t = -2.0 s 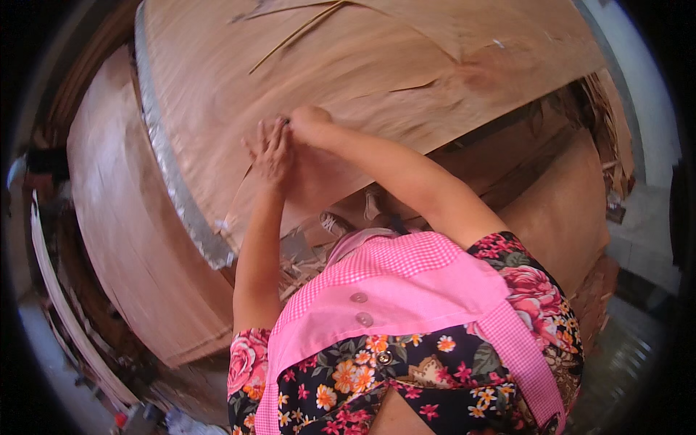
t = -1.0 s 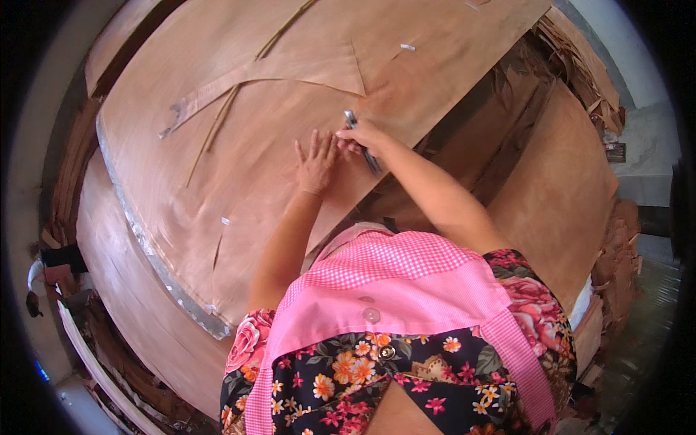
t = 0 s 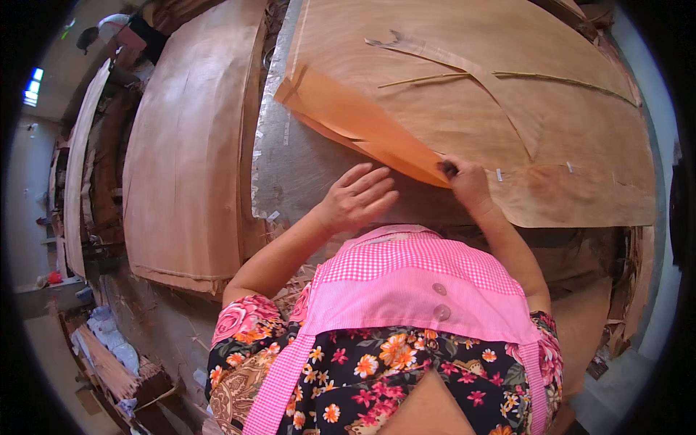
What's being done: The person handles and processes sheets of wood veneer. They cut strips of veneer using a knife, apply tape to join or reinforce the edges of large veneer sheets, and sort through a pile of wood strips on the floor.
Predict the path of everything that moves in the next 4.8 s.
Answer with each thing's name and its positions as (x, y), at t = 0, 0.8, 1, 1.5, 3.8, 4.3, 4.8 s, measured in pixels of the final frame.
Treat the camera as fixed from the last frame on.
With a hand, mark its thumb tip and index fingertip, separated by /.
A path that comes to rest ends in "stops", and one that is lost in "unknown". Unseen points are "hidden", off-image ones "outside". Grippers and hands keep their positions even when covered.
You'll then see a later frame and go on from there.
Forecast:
large taped veneer sheet: (468, 103) (467, 92) (469, 97) (463, 106) (486, 70) stops
dark utility knife: (447, 169) (473, 154) (437, 189) (456, 221) hidden hidden hidden
long tapered veneer strip: hidden (385, 184) (358, 193) stops
left hand: (376, 188)/(385, 179) (302, 169)/(297, 162) (250, 125)/(265, 111) (295, 169)/(298, 169) unknown
right hand: (444, 168)/(442, 162) (467, 151)/(464, 140) (440, 189)/(433, 177) (448, 223)/(449, 211) unknown

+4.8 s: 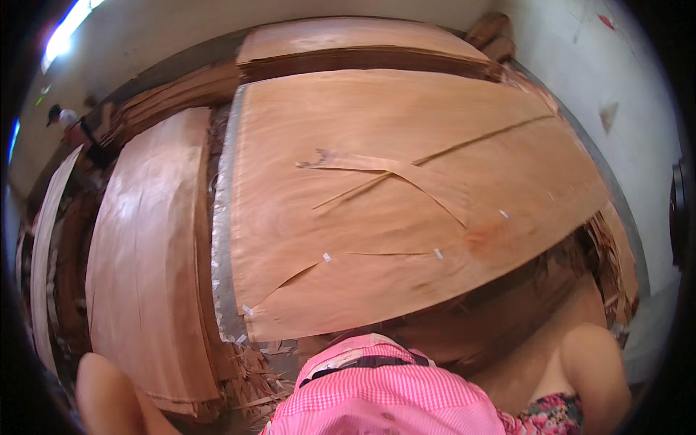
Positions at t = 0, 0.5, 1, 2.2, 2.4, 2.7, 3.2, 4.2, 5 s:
large taped veneer sheet: (391, 179) (393, 174) (389, 174) (428, 145) (420, 162) (385, 192) (389, 183) (393, 172) (394, 176)
dark utility knife: hidden (441, 255) (453, 193) (441, 171) (426, 230) (429, 267) (443, 256) (443, 261) (447, 266)
left hand: (232, 401)/(248, 343) (310, 334)/(315, 322) (321, 299)/(302, 301) (348, 296)/(332, 279) (302, 270)/(293, 260) (268, 293)/(279, 269) (219, 330)/(231, 302) (244, 296)/(250, 278) (292, 331)/(297, 306)

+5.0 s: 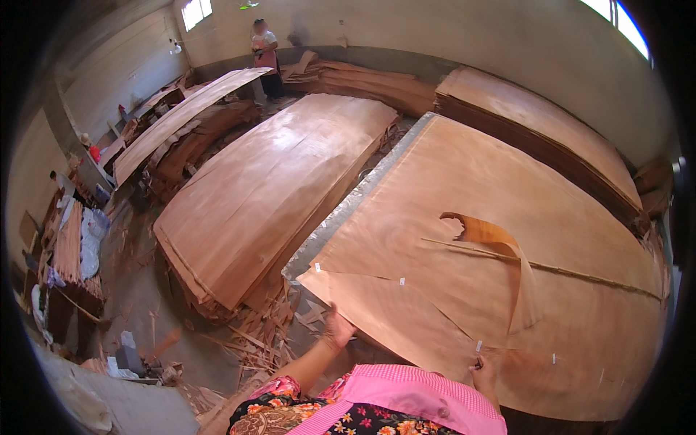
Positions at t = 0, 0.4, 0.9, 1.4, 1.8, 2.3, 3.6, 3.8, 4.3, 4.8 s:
large taped veneer sheet: (489, 256) (508, 265) (517, 267) (566, 295) (561, 305) (537, 294) (518, 272) stops
dark utility knife: (477, 364) (478, 387) (534, 369) (555, 345) (533, 364) (493, 380) (542, 357) (527, 416) outside (488, 416)
curved veneer strip with ragged end: (508, 239) (508, 239) (508, 239) (508, 239) (508, 239) (508, 239) (585, 270) (626, 364) outside outside
long tapered veneer strip: (418, 318) (418, 318) (418, 318) (493, 358) (491, 359) (439, 364) (411, 344) (407, 350) (479, 387) outside
left hand: (331, 305)/(350, 295) (361, 301)/(360, 303) (375, 252)/(381, 248) (406, 333)/(420, 316) (406, 338)/(412, 334) (404, 359)/(417, 356) (392, 337)/(396, 319) (379, 342)/(393, 328) (349, 363)/(362, 363) (307, 364)/(328, 357)
right hand: (469, 370)/(476, 361) (474, 387)/(485, 374) (533, 367)/(535, 359) (555, 342)/(558, 336) (533, 361)/(538, 354) (494, 378)/(497, 373) (552, 337)/(550, 340) (547, 406)/(543, 407) (457, 431)/(463, 432) (517, 421)/(514, 414)

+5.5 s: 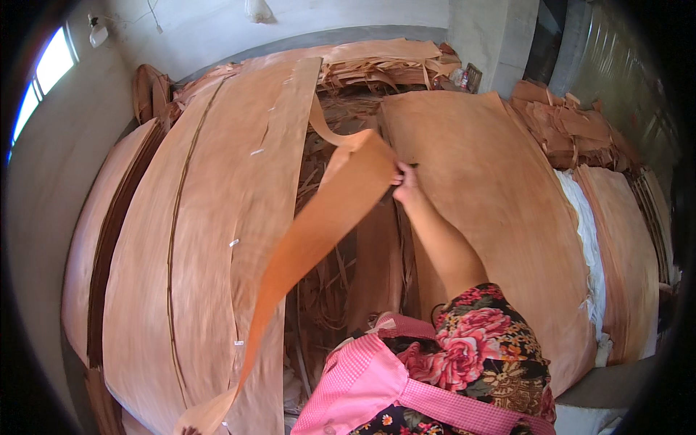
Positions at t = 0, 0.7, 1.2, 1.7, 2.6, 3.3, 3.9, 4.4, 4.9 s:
dark utility knife: (396, 181) hidden hidden hidden (514, 192) (463, 104) (393, 69) (355, 55) hidden
curved veneer strip with ragged end: (337, 163) (556, 199) (531, 150) (508, 116) (496, 190) hidden hidden hidden (406, 106)
long tapered veneer strip: (343, 196) (570, 174) (554, 162) (540, 153) (510, 212) (466, 119) hidden hidden (465, 120)
left hand: (213, 423)/(208, 411) (368, 245)/(368, 221) (351, 239)/(356, 233) (294, 135)/(288, 126) (274, 156)/(262, 148) (294, 98)/(287, 91) (313, 68)/(303, 66) (307, 74)/(299, 74) (293, 82)/(294, 85)
right hand: (399, 161)/(399, 163) (655, 154)/(658, 154) unknown

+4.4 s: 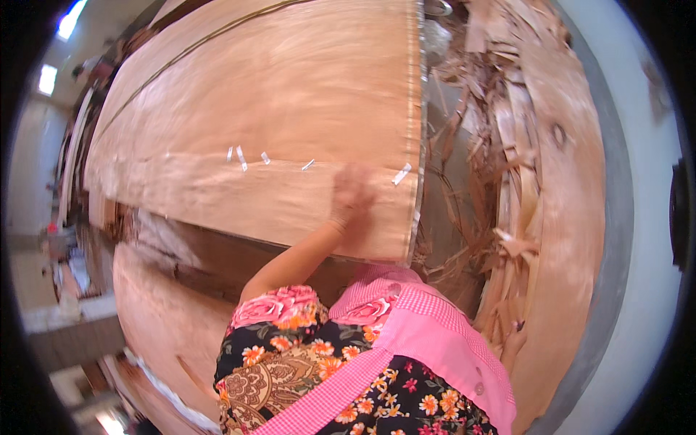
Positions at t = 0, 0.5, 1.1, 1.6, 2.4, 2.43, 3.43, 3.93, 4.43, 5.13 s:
large taped veneer sheet: (272, 98) (272, 98) (256, 57) (275, 29) outside outside outside outside outside outside
dark utility knife: (520, 325) hidden hidden outside (395, 41) (385, 33) (383, 13) outside outside outside
long thin bamboo stick: (196, 46) (196, 46) (196, 46) outside (288, 1) (288, 1) (432, 56) (430, 3) outside outside
left hand: (373, 194)/(362, 167) (330, 155)/(299, 161) (369, 250)/(358, 272) (347, 256)/(343, 263) (347, 51)/(338, 51) (353, 41)/(345, 39) (431, 69)/(434, 73) (437, 2)/(423, 2) (412, 0)/outside outside
right hand: (513, 326)/(517, 320) (549, 218)/(549, 214) (485, 106)/(480, 110) outside (394, 45)/(391, 53) (381, 41)/(380, 49) (383, 15)/(383, 17) outside/(392, 3) outside outside

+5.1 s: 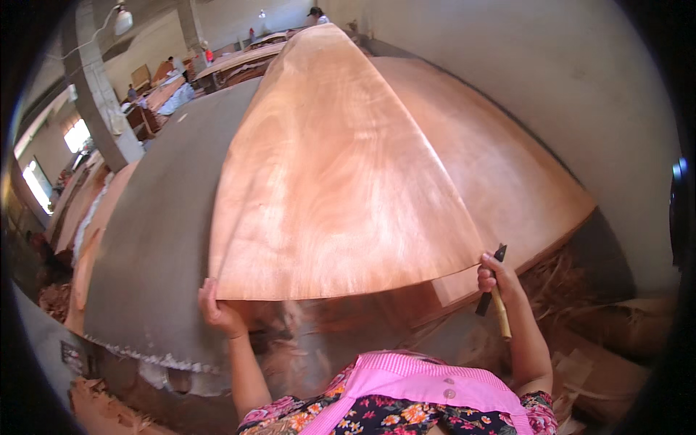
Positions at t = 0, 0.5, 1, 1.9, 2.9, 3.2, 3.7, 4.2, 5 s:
large taped veneer sheet: (332, 179) (459, 157) (506, 163) (504, 167) (520, 175) (521, 183) (509, 189) (511, 167) (507, 172)
dark utility knife: (490, 279) (574, 212) (589, 193) (577, 245) (569, 221) (569, 224) (572, 223) (572, 223) hidden
long thin bamboo stick: (498, 304) (577, 241) (594, 226) hidden hidden hidden hidden hidden (561, 140)
left hand: (218, 296)/(215, 284) (441, 244)/(449, 231) (492, 263)/(494, 254) (498, 282)/(497, 271) (504, 263)/(504, 250) (504, 266)/(503, 260) (510, 267)/(509, 262) (512, 267)/(508, 259) (486, 266)/(472, 278)
right hand: (484, 256)/(485, 260) (566, 203)/(560, 200) (585, 197)/(582, 188) (574, 245)/(575, 239) (568, 222)/(568, 216) (567, 224)/(567, 217) (570, 222)/(570, 217) (569, 226)/(570, 216) (609, 218)/(609, 213)

